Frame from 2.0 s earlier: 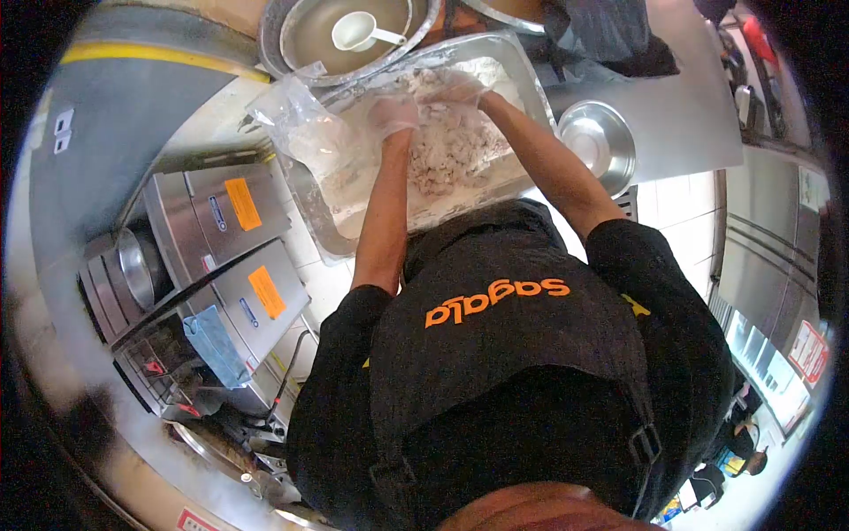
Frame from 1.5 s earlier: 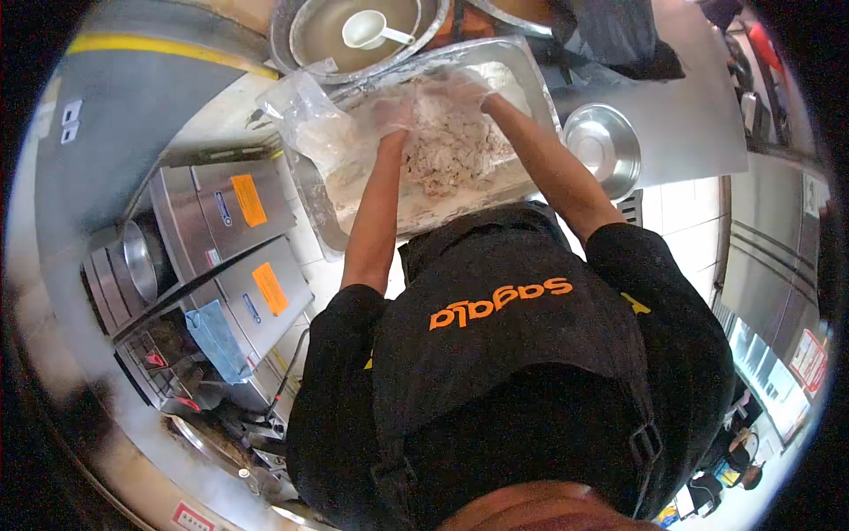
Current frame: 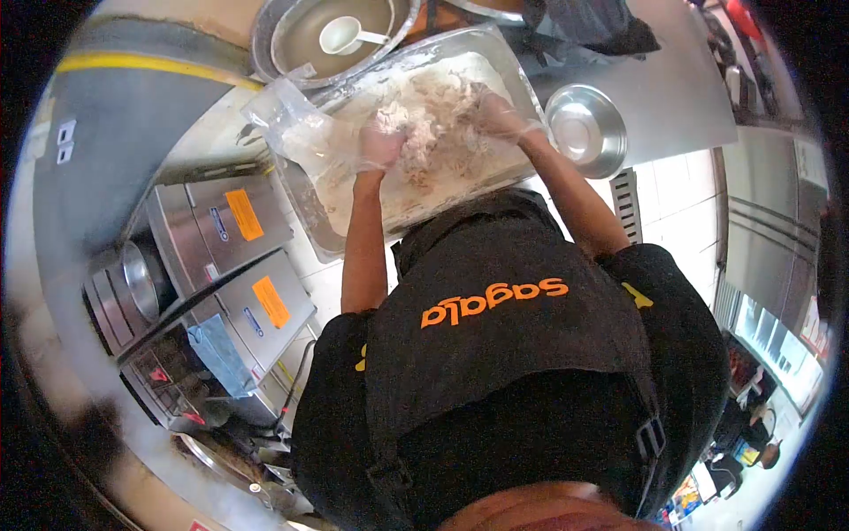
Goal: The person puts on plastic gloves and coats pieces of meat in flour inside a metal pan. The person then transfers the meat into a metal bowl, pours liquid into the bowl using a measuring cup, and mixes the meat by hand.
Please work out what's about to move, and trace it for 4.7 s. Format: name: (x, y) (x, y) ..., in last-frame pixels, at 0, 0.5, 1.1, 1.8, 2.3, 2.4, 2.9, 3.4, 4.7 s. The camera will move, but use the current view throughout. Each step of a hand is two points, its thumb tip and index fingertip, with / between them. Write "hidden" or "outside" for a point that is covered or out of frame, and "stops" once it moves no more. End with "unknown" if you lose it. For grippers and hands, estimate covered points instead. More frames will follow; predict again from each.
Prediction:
flour-coated meat pieces: (422, 126) (432, 136) (438, 123) (431, 137) (423, 142) (423, 144) (426, 127) (437, 138) (431, 115)
left hand: (412, 125)/(397, 113) (406, 140)/(396, 122) (441, 152)/(446, 165) (412, 150)/(403, 142) (344, 189)/(336, 188) (354, 197)/(340, 196) (438, 179)/(420, 178) (414, 129)/(399, 108) (429, 139)/(416, 123)
right hand: (459, 117)/(465, 89) (460, 120)/(457, 101) (455, 167)/(452, 153) (461, 134)/(463, 117) (462, 136)/(453, 116) (464, 133)/(457, 116) (458, 164)/(457, 136) (426, 98)/(435, 78) (470, 128)/(468, 112)

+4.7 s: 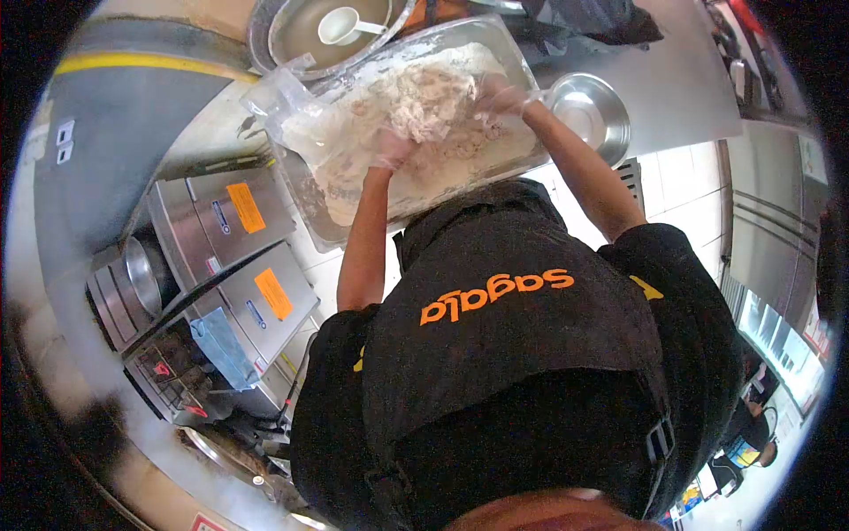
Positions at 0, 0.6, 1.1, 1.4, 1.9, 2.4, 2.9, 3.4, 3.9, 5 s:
flour-coated meat pieces: (428, 104) (432, 117) (435, 109) (431, 110) (492, 100) (575, 119) (568, 120) (574, 107) stops
left hand: (428, 128)/(415, 112) (424, 150)/(417, 118) (411, 131)/(395, 129) (436, 122)/(419, 109) (412, 142)/(415, 124) (588, 127)/(573, 101) (568, 104)/(562, 96) (583, 93)/(579, 74) (369, 102)/(391, 79) (390, 99)/(371, 85)
right hand: (469, 116)/(467, 100) (459, 136)/(449, 106) (465, 106)/(468, 90) (443, 107)/(447, 97) (515, 86)/(496, 95) (611, 112)/(605, 101) (615, 121)/(611, 105) (603, 105)/(600, 94) (448, 137)/(439, 131) (419, 109)/(423, 103)

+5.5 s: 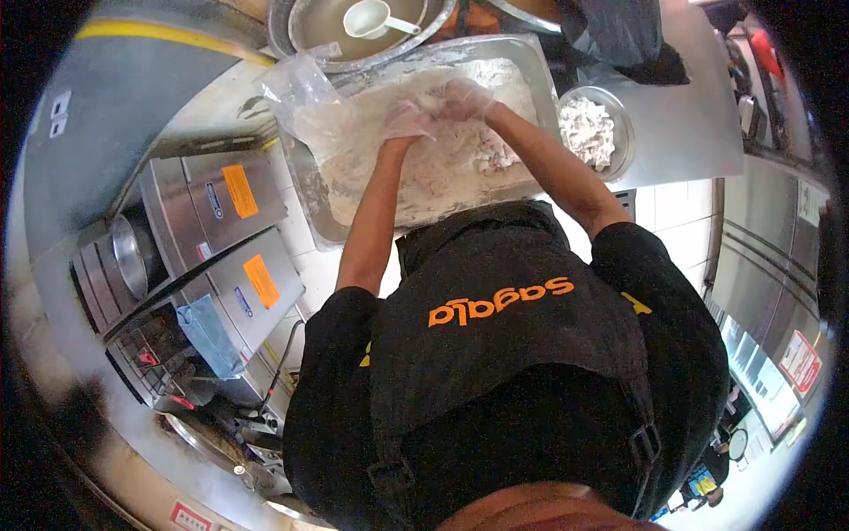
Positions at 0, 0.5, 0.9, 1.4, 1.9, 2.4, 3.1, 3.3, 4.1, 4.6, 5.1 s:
flour-coated meat pieces: (491, 153) (463, 145) (450, 119) (458, 152) (461, 133) (473, 151) (471, 152) (498, 154) (567, 123) (597, 129) hidden
left hand: (432, 121)/(420, 113) (452, 164)/(444, 129) (435, 149)/(423, 126) (440, 190)/(426, 146) (437, 160)/(424, 137) (413, 188)/(409, 171) (416, 184)/(416, 171) (414, 164)/(405, 158) (594, 146)/(591, 112) (601, 152)/(609, 136) (443, 142)/(445, 127)
right hand: (429, 114)/(426, 95) (465, 156)/(453, 129) (478, 133)/(472, 101) (490, 174)/(477, 138) (488, 138)/(490, 120) (507, 157)/(497, 127) (498, 162)/(495, 143) (506, 150)/(507, 130) (611, 154)/(615, 137) (622, 145)/(628, 133) (554, 108)/(555, 97)

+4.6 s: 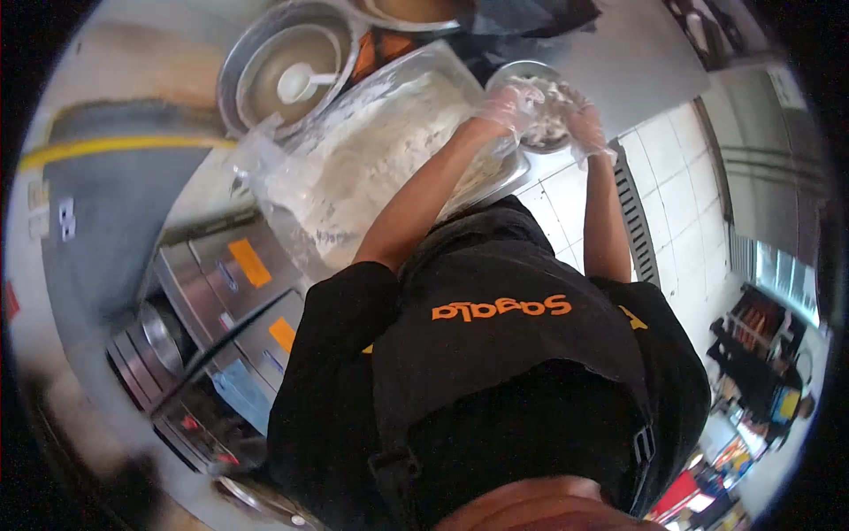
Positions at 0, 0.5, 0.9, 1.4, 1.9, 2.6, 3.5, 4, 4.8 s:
left hand: (530, 119)/(534, 100) (383, 167)/(381, 154) (360, 186)/(350, 172) (391, 171)/(387, 156) (413, 174)/(403, 158) (399, 174)/(387, 157) (372, 221)/(365, 212) (415, 190)/(397, 177) (388, 222)/(377, 217)
right hand: (556, 104)/(559, 90) (465, 97)/(466, 87) (424, 142)/(419, 131) (399, 164)/(391, 148) (426, 182)/(405, 155) (448, 147)/(451, 131) (467, 158)/(462, 140) (429, 189)/(414, 168) (430, 158)/(429, 150)

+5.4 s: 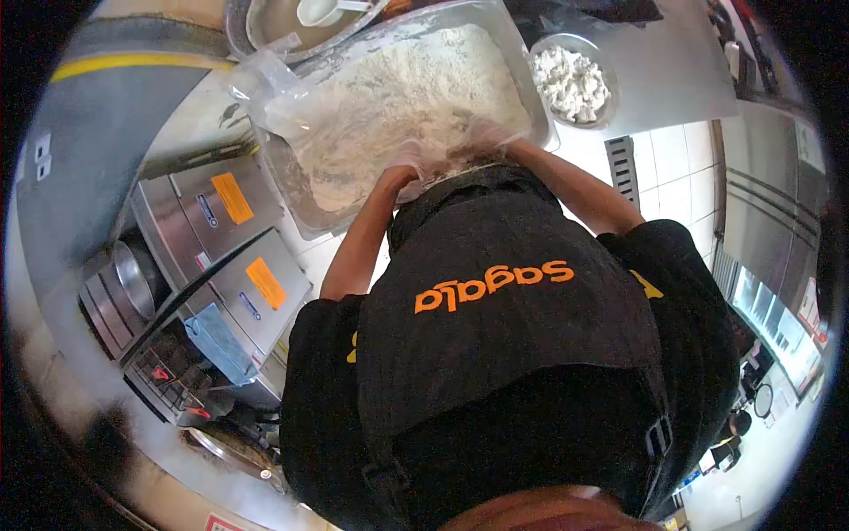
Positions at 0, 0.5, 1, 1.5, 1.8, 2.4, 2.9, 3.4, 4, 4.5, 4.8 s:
flour-coated meat pieces: hidden (437, 98) hidden hidden hidden hidden hidden hidden hidden (482, 90) (495, 89)
flour-coated meat pieces: hidden hidden hidden hidden hidden hidden hidden hidden hidden (384, 117) (407, 121)
left hand: (448, 163)/(433, 155) (433, 122)/(411, 94) (393, 109)/(384, 90) (388, 110)/(378, 93) (404, 102)/(388, 81) (394, 118)/(389, 106) (383, 112)/(381, 102) (393, 113)/(387, 103) (383, 108)/(376, 101) (397, 116)/(383, 104) (411, 124)/(406, 106)
right hand: (452, 155)/(455, 112) (464, 109)/(457, 90) (468, 80)/(467, 63) (470, 78)/(469, 56) (436, 90)/(424, 65) (461, 99)/(449, 83) (467, 79)/(466, 66) (441, 95)/(433, 80) (459, 69)/(458, 58) (465, 78)/(468, 73) (485, 78)/(483, 71)

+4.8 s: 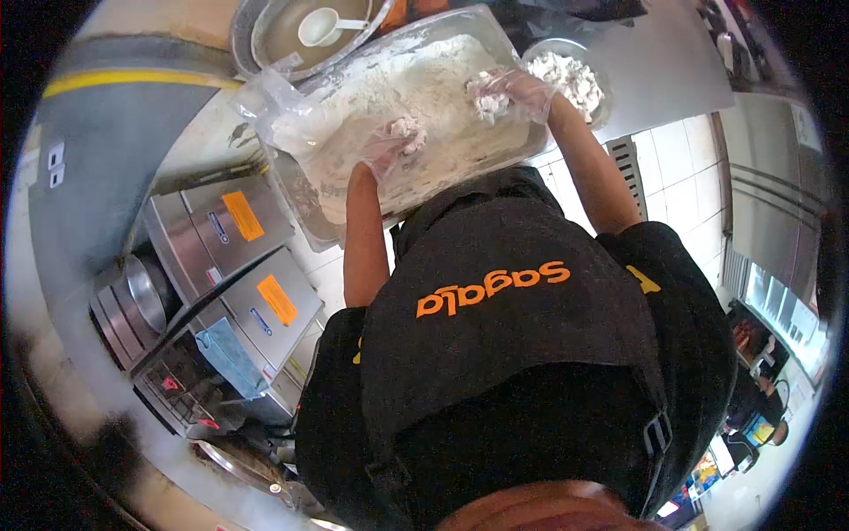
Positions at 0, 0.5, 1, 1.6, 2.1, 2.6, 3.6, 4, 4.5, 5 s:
flour-coated meat pieces: (488, 97) (582, 81) (590, 93) hidden hidden hidden hidden hidden hidden hidden
flour-coated meat pieces: (407, 133) (520, 82) (576, 86) hidden hidden hidden hidden hidden hidden hidden
left hand: (411, 136)/(406, 119) (531, 94)/(518, 68) (572, 91)/(578, 74) (471, 161)/(457, 148) (481, 160)/(474, 154) (475, 171)/(471, 165) (388, 113)/(400, 110) (379, 130)/(377, 134) (411, 133)/(400, 129) (438, 116)/(439, 111)
right hand: (477, 86)/(477, 81) (586, 74)/(586, 67) (594, 85)/(598, 73) (506, 101)/(498, 91) (475, 122)/(467, 110) (442, 83)/(441, 79) (422, 118)/(412, 109) (490, 123)/(492, 119) (473, 117)/(471, 106) (431, 109)/(424, 115)

